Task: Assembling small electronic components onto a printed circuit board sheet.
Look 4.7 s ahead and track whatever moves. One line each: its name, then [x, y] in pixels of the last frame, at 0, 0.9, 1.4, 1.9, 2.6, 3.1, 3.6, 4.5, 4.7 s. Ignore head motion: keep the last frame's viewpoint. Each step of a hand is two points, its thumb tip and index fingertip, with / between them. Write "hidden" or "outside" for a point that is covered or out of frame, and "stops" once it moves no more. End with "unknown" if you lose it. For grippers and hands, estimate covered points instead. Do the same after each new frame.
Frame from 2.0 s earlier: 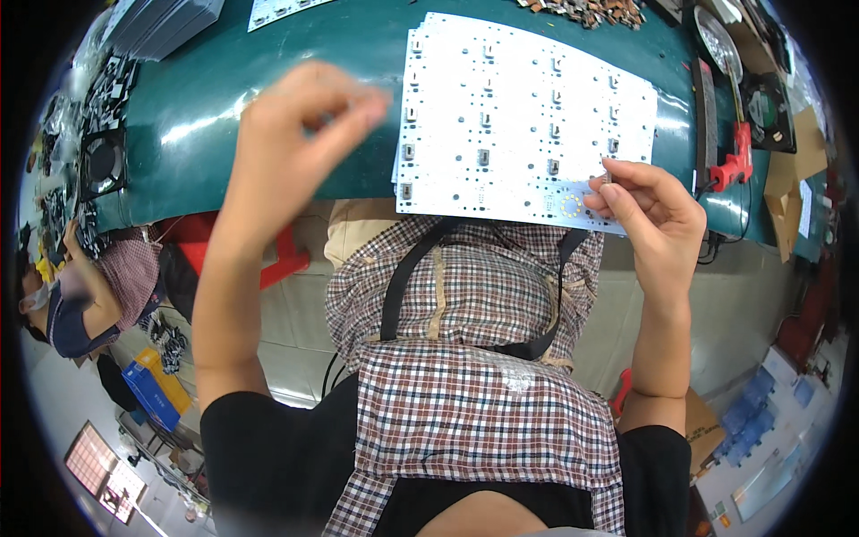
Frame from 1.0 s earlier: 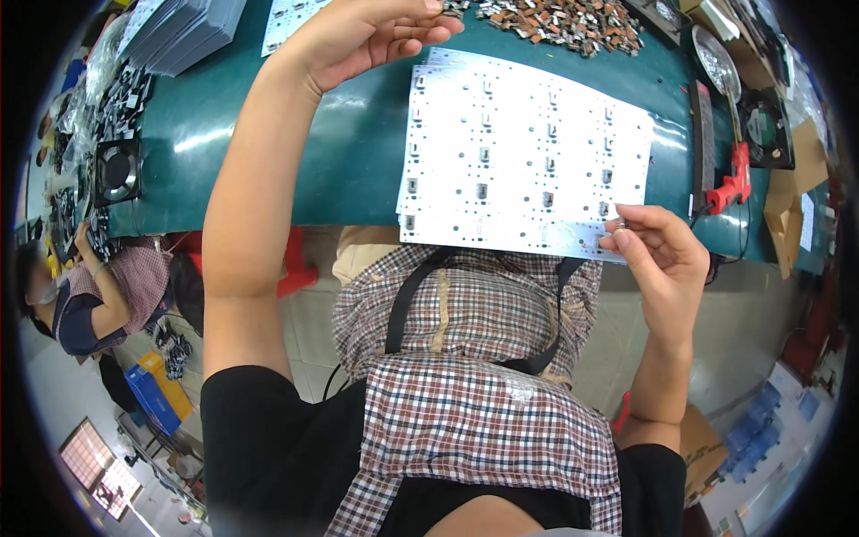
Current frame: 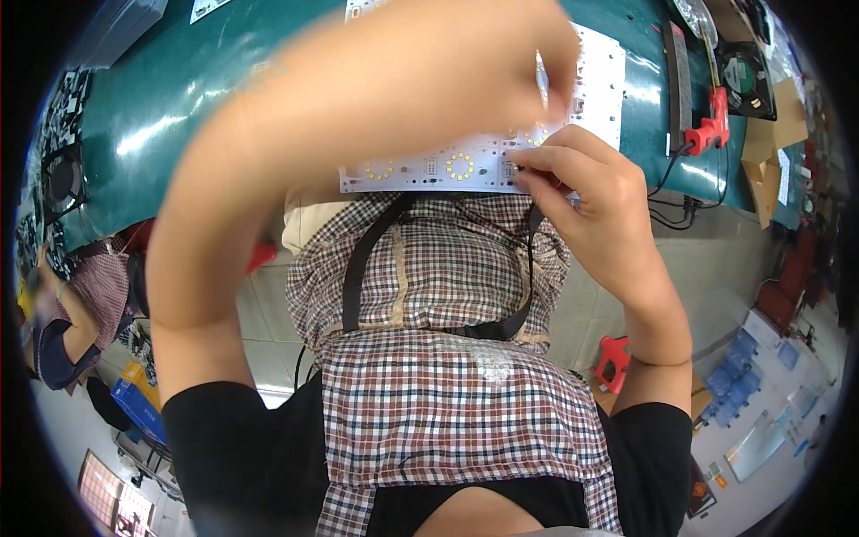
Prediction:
small metal USB connector: hidden hidden hidden hidden [503, 34] [500, 57] [504, 56] [473, 157] [471, 160]
left hand: [519, 122]/[528, 93] outside outside outside [484, 38]/outside [476, 64]/[477, 20] [463, 78]/[472, 55] [300, 171]/[312, 177] [359, 198]/[368, 208]
right hand: [523, 177]/[522, 164] [528, 180]/[530, 169] [533, 179]/[530, 172] [533, 177]/[538, 176] [543, 96]/[546, 64] [511, 63]/[506, 38] [495, 75]/[516, 33] [491, 163]/[497, 155] [488, 159]/[488, 164]

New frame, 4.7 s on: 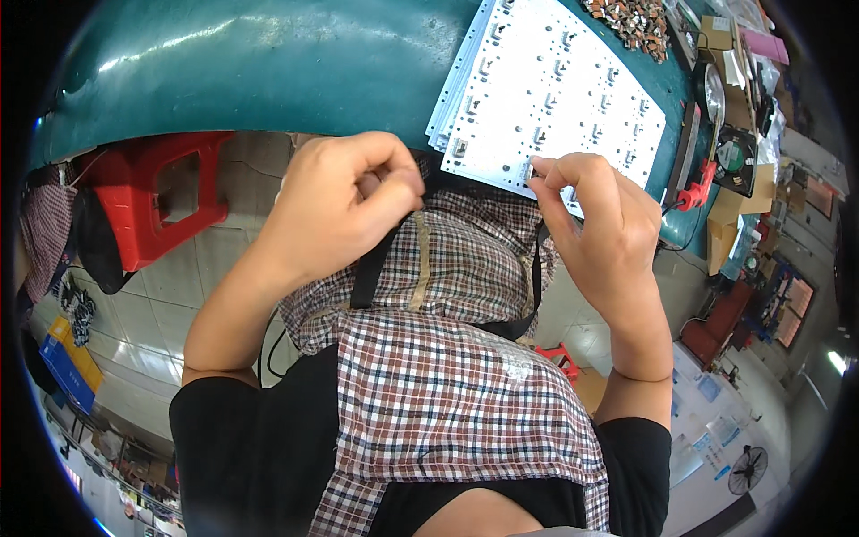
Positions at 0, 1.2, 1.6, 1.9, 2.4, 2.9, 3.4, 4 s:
white circuit board sheet with connectors: [569, 107] [573, 109] [579, 116] [589, 118] outside outside outside hidden
small metal USB connector: [579, 194] [579, 194] [580, 195] [596, 197] outside outside outside outside
small metal USB connector: [530, 172] [533, 173] [520, 176] [522, 174] outside outside outside outside
left hand: [406, 174]/[405, 187] [453, 172]/[457, 185] [447, 175]/[442, 176] [437, 172]/[435, 168] [441, 43]/[437, 39] outside outside outside
right hand: [546, 177]/[556, 184] [567, 173]/[582, 163] [634, 209]/[628, 210] [647, 213]/[643, 200] outside unknown

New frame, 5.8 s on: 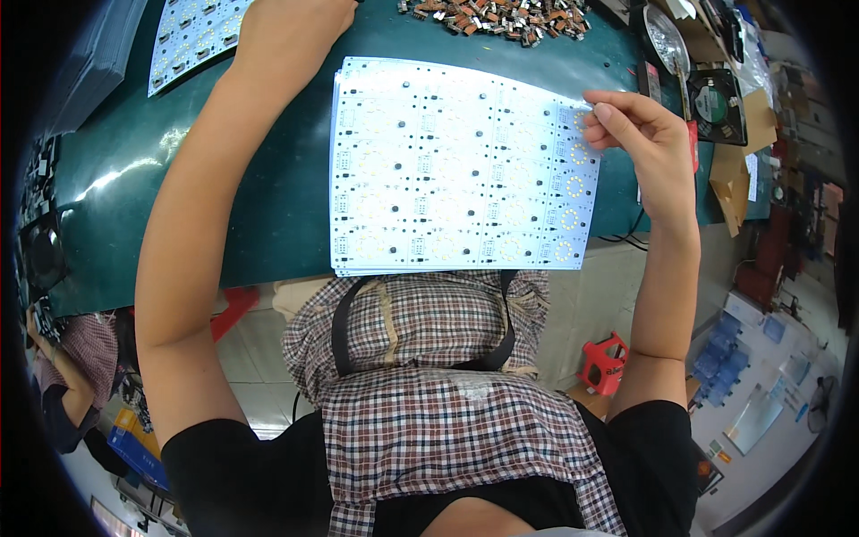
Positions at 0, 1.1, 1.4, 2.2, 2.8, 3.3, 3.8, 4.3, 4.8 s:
small metal USB connector: [591, 107] [562, 110] [564, 109] [564, 117] [562, 116] [563, 114] [550, 120] stops
small metal USB connector: hidden [380, 35] [436, 90] [430, 102] [435, 90] [420, 79] [402, 72] [346, 71] [345, 94]
small metal USB connector: hidden hidden hidden hidden hidden hidden hidden [511, 43] [528, 38]
left hand: [347, 8]/[336, 2] [371, 53]/[363, 45] [417, 101]/[425, 83] [425, 114]/[431, 88] [426, 100]/[433, 77] [410, 89]/[422, 65] [387, 71]/[401, 61] [337, 89]/[342, 66] [332, 105]/[339, 87]
right hand: [600, 111]/[586, 94] [574, 123]/[571, 106] [578, 124]/[576, 107] [578, 125]/[575, 113] [573, 122]/[574, 113] [571, 122]/[570, 109] [536, 58]/[535, 43] [518, 51]/[525, 43] [535, 46]/[540, 39]

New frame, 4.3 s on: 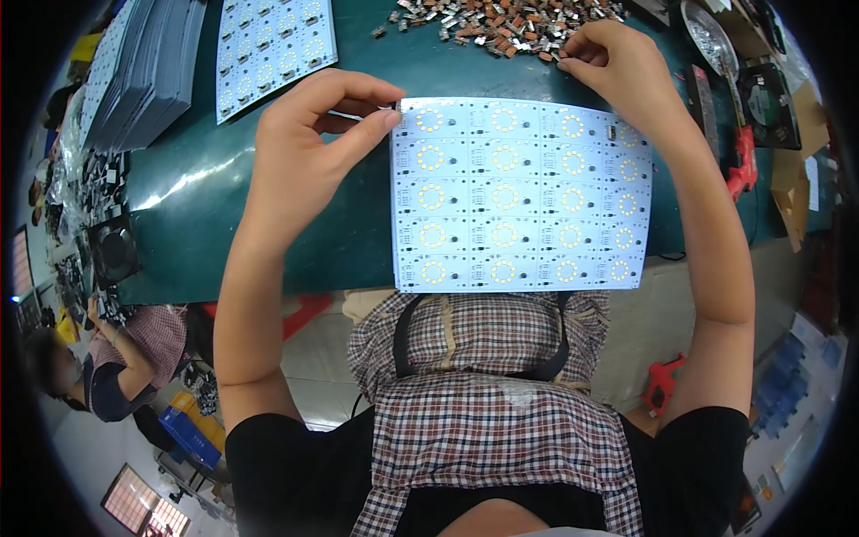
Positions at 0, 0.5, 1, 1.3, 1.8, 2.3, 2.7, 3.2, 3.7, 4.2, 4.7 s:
small metal USB connector: [397, 106] [401, 125] stops
small metal USB connector: [561, 56] [575, 51] [602, 116] [577, 197] [559, 211] [559, 213] [599, 198] [591, 159] [572, 174] [589, 154] [588, 135]
small metal USB connector: hidden hidden hidden hidden hidden hidden hidden hidden [420, 51] [418, 51] [445, 90]
left hand: [393, 120]/[395, 98] [392, 132]/[397, 116] [389, 133]/[394, 117] [381, 129]/[389, 112] [378, 129]/[381, 112] [385, 129]/[388, 117] [392, 122]/[390, 110] [373, 47]/[373, 38] [401, 45]/[422, 40] [402, 47]/[433, 43] [434, 99]/[449, 78]
right hand: [569, 64]/[575, 54] [583, 60]/[587, 51] [604, 126]/[613, 124] [581, 203]/[591, 210] [561, 215]/[571, 218] [559, 219]/[568, 214] [592, 206]/[593, 197] [591, 175]/[589, 157] [585, 200]/[582, 180] [599, 165]/[592, 145] [601, 148]/[594, 128]

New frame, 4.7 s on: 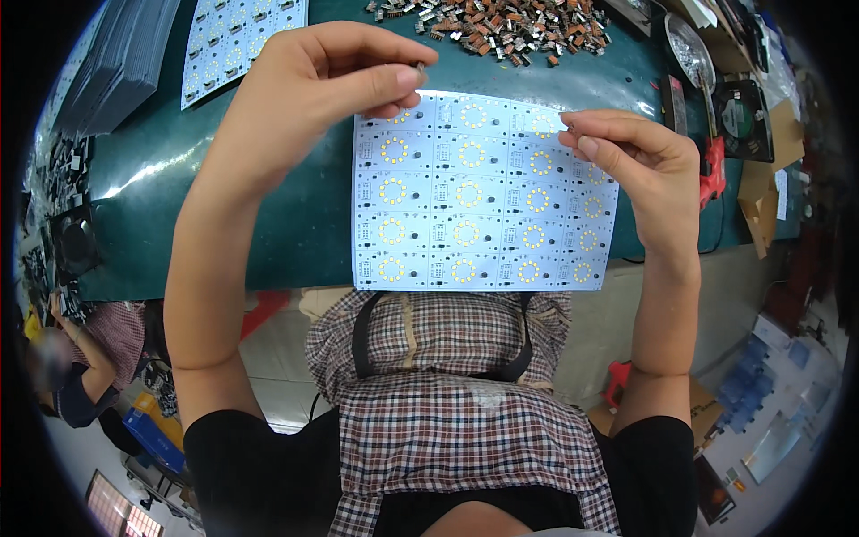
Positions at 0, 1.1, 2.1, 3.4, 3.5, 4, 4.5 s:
small metal USB connector: [569, 129] [537, 115] [538, 113] [528, 114] [528, 114] [529, 113] [495, 117]
small metal USB connector: [420, 71] [471, 177] [479, 173] hidden hidden hidden [468, 141]
left hand: [408, 80]/[425, 59] [445, 183]/[462, 166] [463, 177]/[473, 162] [468, 178]/[473, 162] [470, 177]/[475, 162] [459, 177]/[469, 161] [444, 151]/[457, 130]
right hand: [582, 143]/[576, 122] [553, 122]/[551, 101] [564, 116]/[572, 109] [557, 111]/[561, 103] [557, 107]/[556, 95] [559, 118]/[551, 105] [574, 75]/[570, 57]

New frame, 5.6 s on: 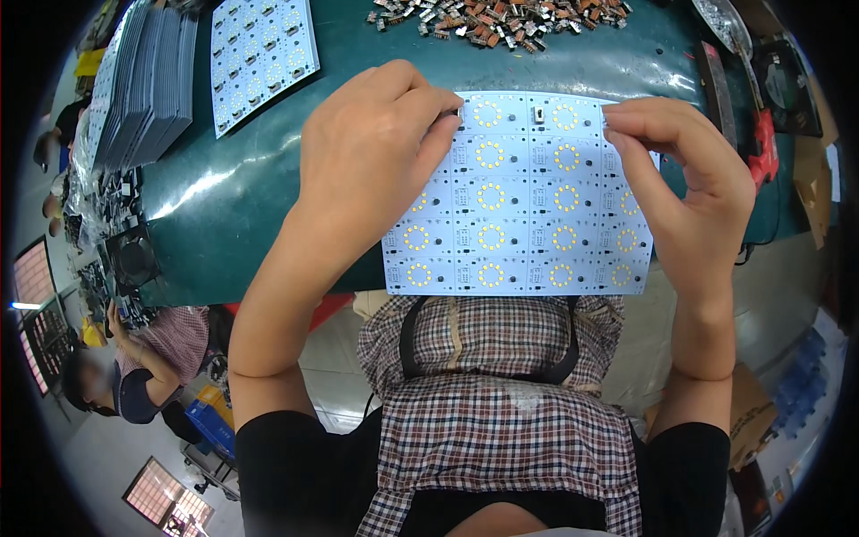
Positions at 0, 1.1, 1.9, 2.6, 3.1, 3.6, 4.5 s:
small metal USB connector: [459, 111] [432, 111] [428, 111] [435, 115] [438, 112] [452, 114] [446, 111]
small metal USB connector: [605, 124] [588, 196] [582, 197] [582, 194] [581, 192] [608, 198] [617, 157]
left hand: [445, 121]/[447, 106] [426, 124]/[425, 113] [422, 124]/[424, 113] [424, 126]/[427, 121] [418, 123]/[420, 114] [437, 117]/[426, 112] [412, 33]/[408, 24]
right hand: [627, 140]/[618, 117] [603, 215]/[599, 203] [598, 215]/[593, 204] [596, 210]/[594, 197] [594, 207]/[592, 195] [611, 211]/[610, 183] [630, 172]/[626, 151]

